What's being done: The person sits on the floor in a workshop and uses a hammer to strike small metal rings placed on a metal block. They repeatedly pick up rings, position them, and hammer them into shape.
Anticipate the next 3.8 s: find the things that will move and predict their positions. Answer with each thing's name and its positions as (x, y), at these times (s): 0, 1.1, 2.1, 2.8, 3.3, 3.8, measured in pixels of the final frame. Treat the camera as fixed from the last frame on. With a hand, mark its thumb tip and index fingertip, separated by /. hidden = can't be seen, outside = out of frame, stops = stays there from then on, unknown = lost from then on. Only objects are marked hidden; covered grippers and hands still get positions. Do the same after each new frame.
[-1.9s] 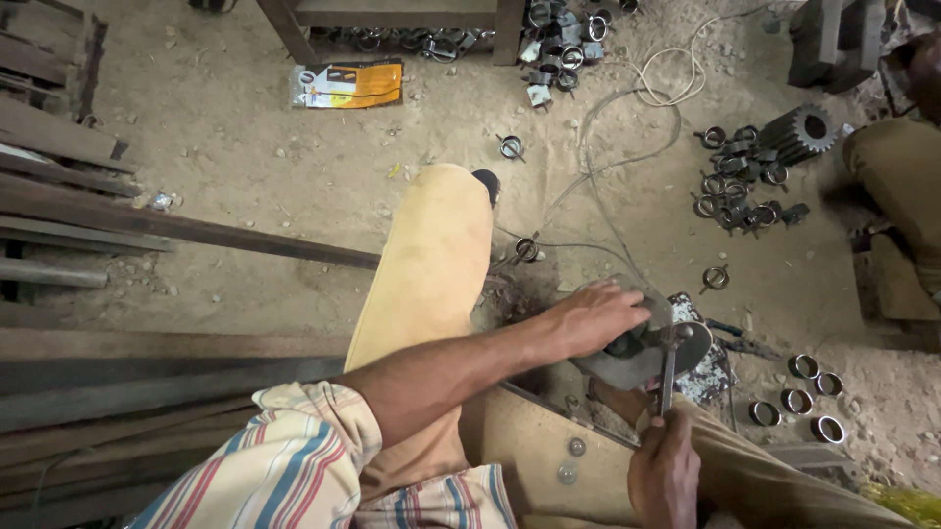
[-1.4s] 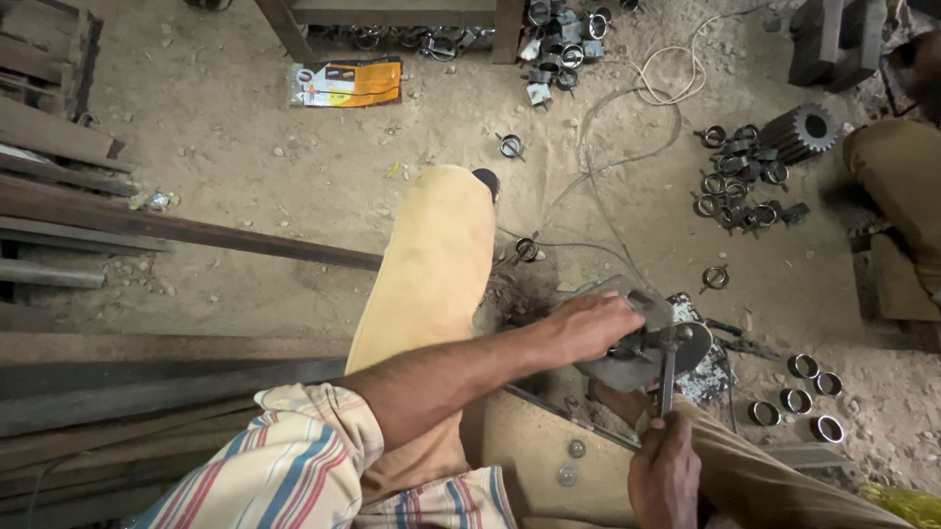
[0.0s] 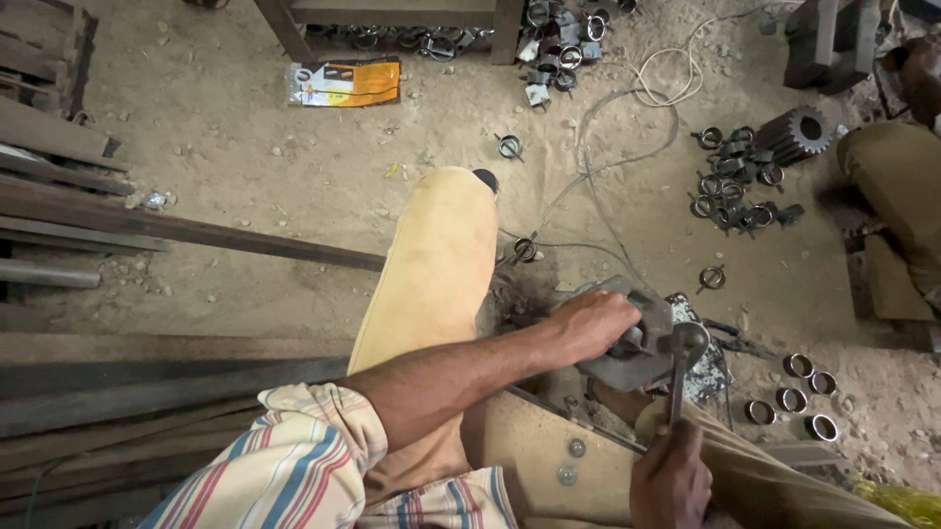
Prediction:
metal-handled hammer: (676, 388) (664, 376) (669, 388) (680, 386) (669, 386) (658, 369)
metal ring with cross pin: (632, 336) (630, 333) (624, 334) (631, 333) (631, 338) (627, 317)
left hand: (620, 323)/(619, 326) (617, 323)/(620, 325) (616, 322)/(616, 324) (615, 319)/(620, 323) (609, 340)/(618, 338) (613, 333)/(619, 323)
right hand: (661, 429)/(674, 422) (653, 432)/(668, 422) (653, 428)/(665, 423) (663, 427)/(681, 422) (652, 422)/(660, 421) (651, 409)/(657, 406)

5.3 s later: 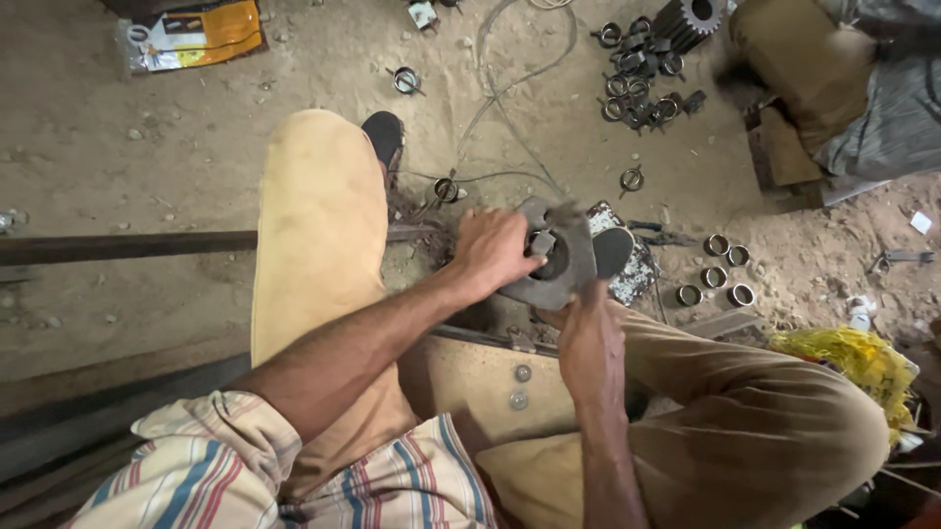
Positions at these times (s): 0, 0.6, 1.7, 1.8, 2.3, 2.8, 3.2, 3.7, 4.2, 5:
left hand: (539, 263)/(517, 237) (539, 259)/(526, 230) (512, 219)/(509, 219) (514, 237)/(510, 227) (533, 262)/(513, 248) (533, 265)/(513, 246) (544, 249)/(525, 255) (548, 258)/(535, 239) (561, 266)/(532, 247) (552, 271)/(521, 262)

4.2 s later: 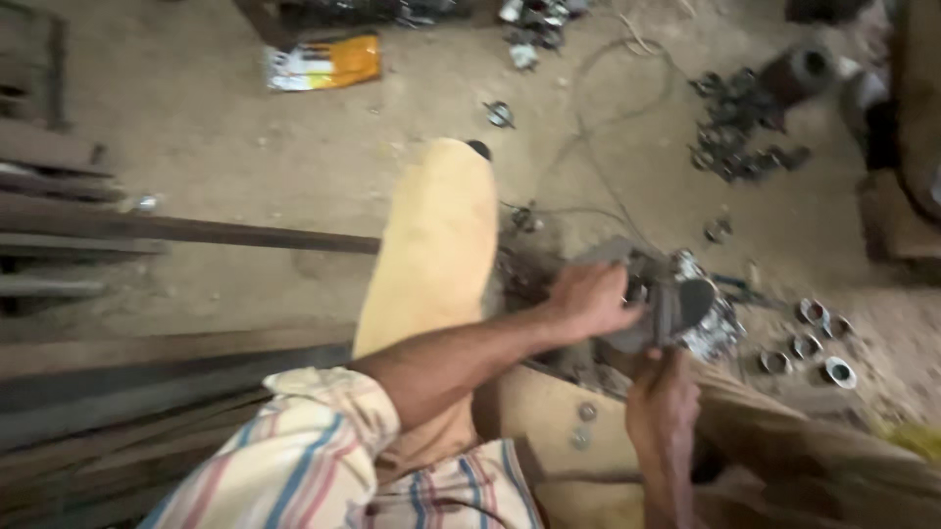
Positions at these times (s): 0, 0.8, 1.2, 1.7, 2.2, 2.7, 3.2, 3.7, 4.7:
metal-handled hammer: (663, 316) (651, 316) (645, 313) (663, 310) (651, 314) (642, 312) (641, 325) (617, 340) (650, 358)
metal ring with cross pin: (635, 289) (620, 289) (625, 287) (624, 287) (617, 290) (615, 291) (612, 295) (594, 284) (639, 297)
left hand: (643, 308)/(613, 285) (629, 312)/(597, 298) (625, 305)/(594, 292) (626, 307)/(595, 286) (619, 311)/(592, 288) (615, 312)/(593, 293) (624, 318)/(601, 290) (603, 302)/(585, 275) (655, 313)/(625, 295)
right hand: (650, 355)/(661, 346) (639, 353)/(656, 339) (637, 351)/(659, 331) (649, 346)/(656, 340) (656, 351)/(665, 350) (647, 348)/(662, 342) (644, 355)/(660, 357) (620, 361)/(647, 356) (657, 374)/(734, 350)

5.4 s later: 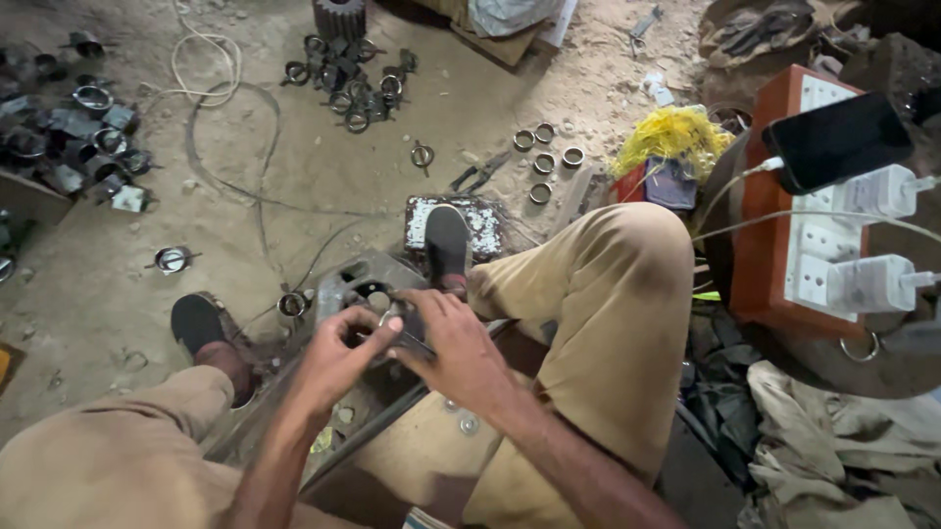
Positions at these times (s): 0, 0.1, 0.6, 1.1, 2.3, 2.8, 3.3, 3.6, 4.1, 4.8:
metal ring with cross pin: (388, 316) (387, 316) (386, 309) (369, 282) (384, 249) (368, 267) (380, 263) (380, 263) (383, 261) (389, 260)
left hand: (394, 325)/(388, 339) (393, 321)/(391, 332) (367, 312)/(390, 308) (333, 276)/(336, 276) (369, 290)/(363, 263) (342, 276)/(341, 263) (350, 270)/(348, 275) (353, 278)/(348, 270) (355, 276)/(352, 277) (357, 276)/(353, 269)
right hand: (396, 355)/(401, 289) (397, 355)/(404, 293) (394, 344)/(372, 285) (354, 309)/(349, 250) (397, 244)/(388, 249) (398, 272)/(390, 254) (411, 255)/(415, 261) (410, 266)/(406, 257) (412, 255)/(414, 263) (424, 256)/(425, 255)

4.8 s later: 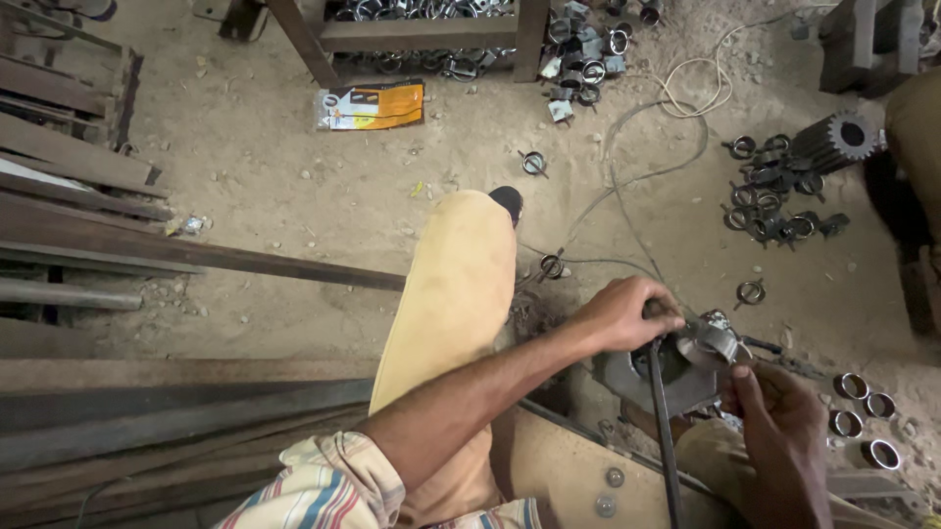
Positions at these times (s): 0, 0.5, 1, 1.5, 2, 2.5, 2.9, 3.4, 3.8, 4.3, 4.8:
metal ring with cross pin: (710, 342) (710, 343) (708, 345) (705, 348) (700, 343) (697, 356) stops
left hand: (682, 326)/(676, 316) (684, 326)/(681, 315) (680, 326)/(674, 318) (686, 335)/(678, 323) (675, 327)/(675, 316) (677, 335)/(664, 325) (664, 341)/(672, 330) (683, 330)/(678, 320) stops
right hand: (742, 373)/(734, 370) (739, 373)/(733, 369) (735, 375)/(733, 370) (733, 373)/(738, 369) (714, 383)/(719, 364) (722, 377)/(727, 367) (717, 382)/(725, 378) (727, 384)/(733, 376) (733, 379)/(733, 377) (714, 387)/(718, 375) (719, 386)/(724, 379)

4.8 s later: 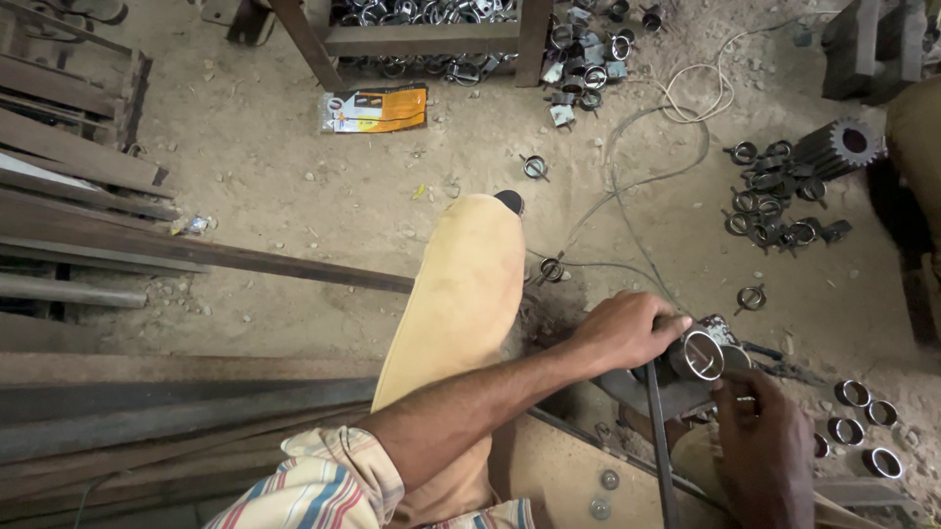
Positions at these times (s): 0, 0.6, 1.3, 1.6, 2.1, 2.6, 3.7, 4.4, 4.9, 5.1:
left hand: (688, 326)/(676, 326) (686, 324)/(657, 342) (683, 330)/(671, 331) (682, 333)/(674, 331) (686, 324)/(648, 351) (672, 338)/(664, 334) (686, 331)/(677, 331) (680, 337)/(672, 334) (688, 334)/(681, 334) (688, 332)/(669, 348)
right hand: (719, 388)/(725, 381) (718, 389)/(724, 384) (720, 396)/(725, 389) (720, 392)/(721, 388) (730, 389)/(725, 391) (723, 392)/(735, 384) (737, 390)/(737, 389) (733, 392)/(738, 385) (738, 395)/(734, 393) (740, 395)/(738, 392)

